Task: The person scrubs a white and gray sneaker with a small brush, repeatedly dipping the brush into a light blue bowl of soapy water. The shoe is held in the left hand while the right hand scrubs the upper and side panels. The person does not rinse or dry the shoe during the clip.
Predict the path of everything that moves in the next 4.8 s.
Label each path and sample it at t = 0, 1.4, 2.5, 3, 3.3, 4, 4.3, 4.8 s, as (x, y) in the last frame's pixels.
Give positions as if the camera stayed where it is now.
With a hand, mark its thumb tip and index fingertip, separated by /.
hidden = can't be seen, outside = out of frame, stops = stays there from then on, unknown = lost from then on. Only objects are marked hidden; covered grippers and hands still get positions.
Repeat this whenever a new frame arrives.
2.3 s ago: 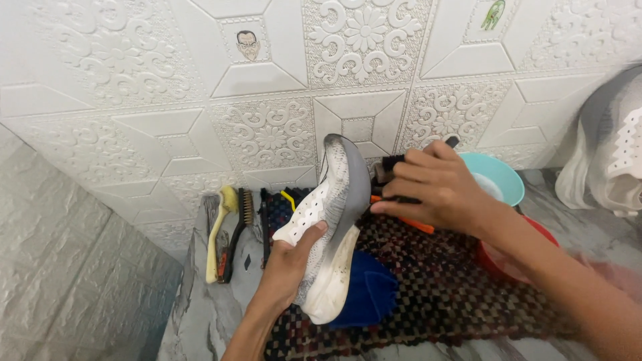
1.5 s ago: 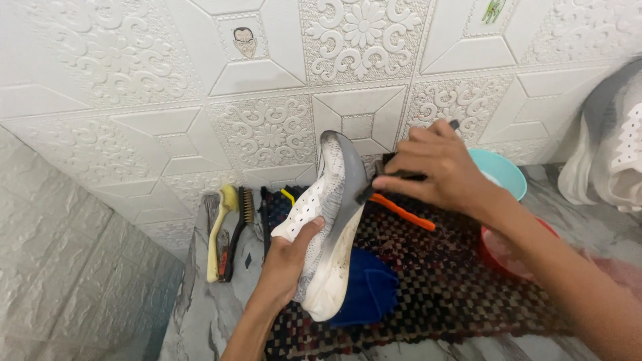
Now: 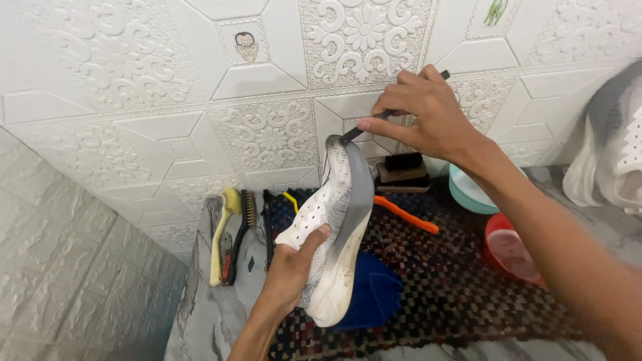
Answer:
white and gray sneaker: (332, 228) (334, 225) (332, 216) (348, 213) (346, 213) stops
small black toothbrush-style brush: (389, 111) (416, 146) (509, 187) (549, 242) (552, 224) (406, 186) (408, 186) (389, 218)
left hand: (328, 230)/(294, 258) (333, 229)/(293, 260) (329, 213)/(305, 255) (345, 230)/(303, 253) (352, 238)/(314, 258) (336, 244)/(301, 269) (330, 251)/(332, 275) (325, 248)/(329, 269)
right hand: (360, 129)/(375, 123) (389, 164)/(405, 162) (511, 190)/(507, 184) (557, 254)/(555, 242) (561, 238)/(555, 218) (384, 210)/(392, 209) (386, 205)/(404, 215) (367, 233)/(394, 238)

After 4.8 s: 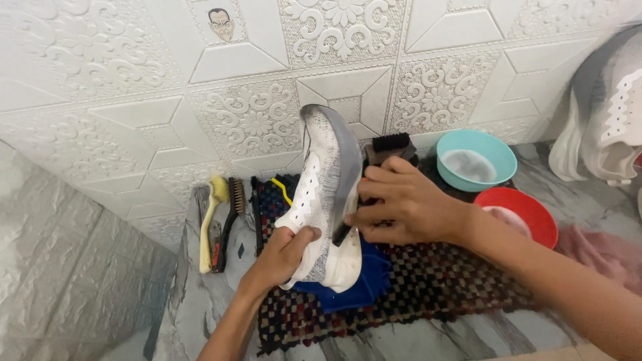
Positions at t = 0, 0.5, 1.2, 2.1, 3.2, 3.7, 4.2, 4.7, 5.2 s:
small black toothbrush-style brush: (369, 204) (378, 176) (366, 218) (369, 192) (378, 176) (372, 193) (382, 181) (397, 148) (393, 140)
right hand: (347, 219)/(374, 223) (357, 193)/(379, 198) (350, 241)/(360, 241) (353, 221)/(358, 218) (358, 199)/(361, 203) (356, 218)/(357, 222) (360, 200)/(364, 201) (371, 159)/(385, 166) (371, 154)/(375, 154)

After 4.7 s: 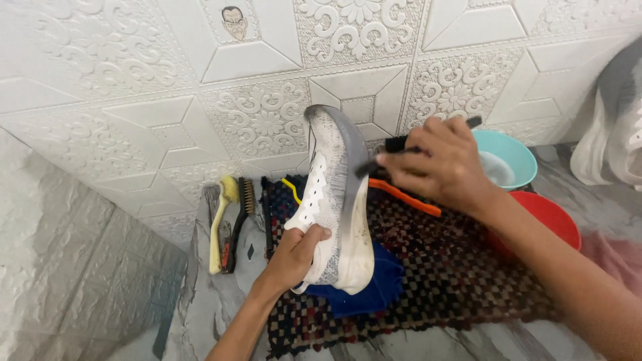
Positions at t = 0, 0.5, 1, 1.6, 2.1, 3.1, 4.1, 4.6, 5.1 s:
small black toothbrush-style brush: (411, 150) (407, 143) (428, 88) (417, 91) (408, 176) (539, 165) (427, 168) (371, 254) (375, 222)
left hand: (322, 237)/(325, 261) (323, 234)/(325, 258) (330, 236)/(299, 261) (327, 235)/(297, 256) (322, 237)/(325, 251) (326, 236)/(298, 254) (329, 221)/(297, 253) (328, 220)/(311, 250) (329, 226)/(326, 253)
right hand: (384, 162)/(398, 169) (384, 157)/(388, 157) (405, 99)/(405, 99) (394, 106)/(392, 101) (386, 190)/(387, 189) (541, 172)/(537, 159) (411, 184)/(398, 178) (357, 276)/(359, 272) (361, 249)/(363, 245)

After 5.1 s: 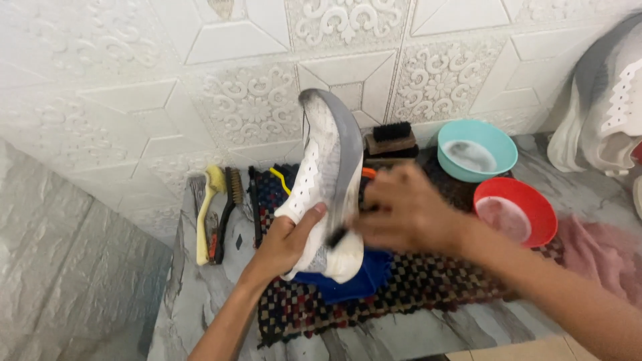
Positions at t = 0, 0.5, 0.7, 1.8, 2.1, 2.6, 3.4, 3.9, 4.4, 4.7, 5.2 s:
small black toothbrush-style brush: (366, 209) (390, 156) (365, 225) (496, 147) (540, 167) (506, 189) (377, 184) (402, 163) (405, 170) (395, 173) (367, 249)
left hand: (320, 214)/(317, 242) (321, 216)/(324, 243) (321, 213)/(327, 239) (318, 212)/(285, 241) (316, 211)/(279, 244) (316, 208)/(283, 237) (319, 213)/(298, 234) (320, 212)/(312, 221) (318, 217)/(324, 210) (317, 216)/(322, 217) (323, 214)/(295, 248)
right hand: (353, 235)/(355, 231) (370, 179)/(374, 175) (352, 238)/(355, 236) (496, 152)/(487, 144) (544, 172)/(546, 162) (515, 207)/(489, 184) (353, 203)/(369, 207) (381, 171)/(387, 164) (394, 170)/(392, 152) (402, 182)/(392, 154) (367, 257)/(357, 230)

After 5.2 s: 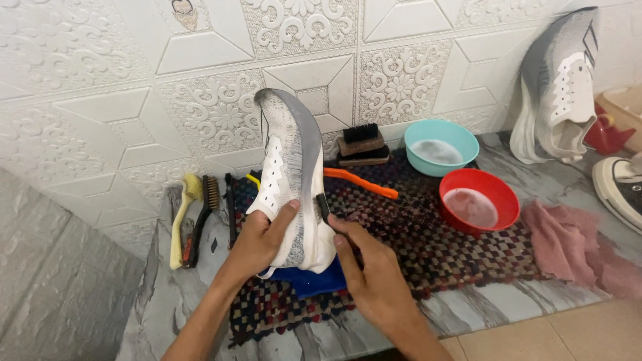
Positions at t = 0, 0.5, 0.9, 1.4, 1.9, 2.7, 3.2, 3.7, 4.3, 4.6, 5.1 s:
small black toothbrush-style brush: (338, 233) (325, 221) (323, 197) (388, 241) (453, 142) (503, 197) (378, 168) (346, 159) (432, 107) (453, 134) (496, 151)
left hand: (298, 205)/(271, 238) (291, 200)/(273, 234) (298, 206)/(274, 241) (288, 204)/(273, 232) (292, 207)/(264, 241) (290, 205)/(298, 214) (298, 214)/(270, 231) (302, 216)/(283, 232) (298, 217)/(274, 235) (298, 218)/(262, 237) (292, 213)/(294, 220)
right hand: (337, 239)/(329, 217) (325, 236)/(320, 212) (326, 216)/(325, 191) (388, 262)/(377, 223) (453, 145)/(450, 142) (514, 205)/(513, 193) (376, 181)/(357, 175) (320, 186)/(336, 183) (404, 117)/(419, 97) (454, 138)/(445, 132) (498, 157)/(504, 148)

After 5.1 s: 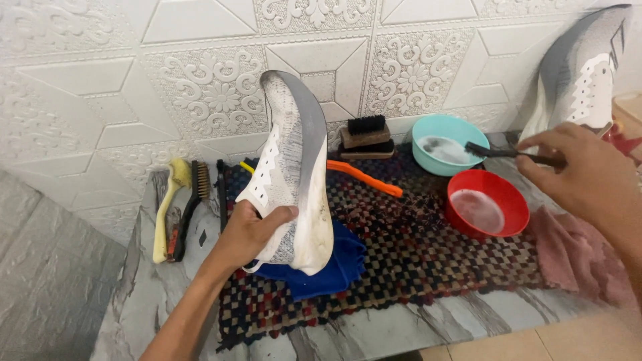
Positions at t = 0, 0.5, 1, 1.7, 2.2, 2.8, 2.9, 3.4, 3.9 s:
white and gray sneaker: (293, 173) (297, 172) (304, 172) (303, 171) (302, 170) (302, 169) (303, 171) (305, 168) (299, 171)
small black toothbrush-style brush: (515, 154) (477, 180) (356, 177) (344, 189) (355, 177) (362, 162) (379, 126) (360, 184) (374, 183)
left hand: (296, 209)/(297, 216) (300, 211)/(259, 230) (303, 214)/(269, 237) (303, 215)/(268, 238) (304, 212)/(266, 233) (305, 215)/(279, 232) (305, 215)/(274, 234) (306, 213)/(279, 230) (303, 208)/(267, 230)
right hand: (517, 160)/(522, 151) (489, 197)/(472, 174) (343, 214)/(333, 208) (335, 228)/(325, 221) (337, 209)/(335, 205) (339, 190)/(338, 180) (346, 152)/(348, 154) (337, 216)/(332, 208) (354, 201)/(346, 180)

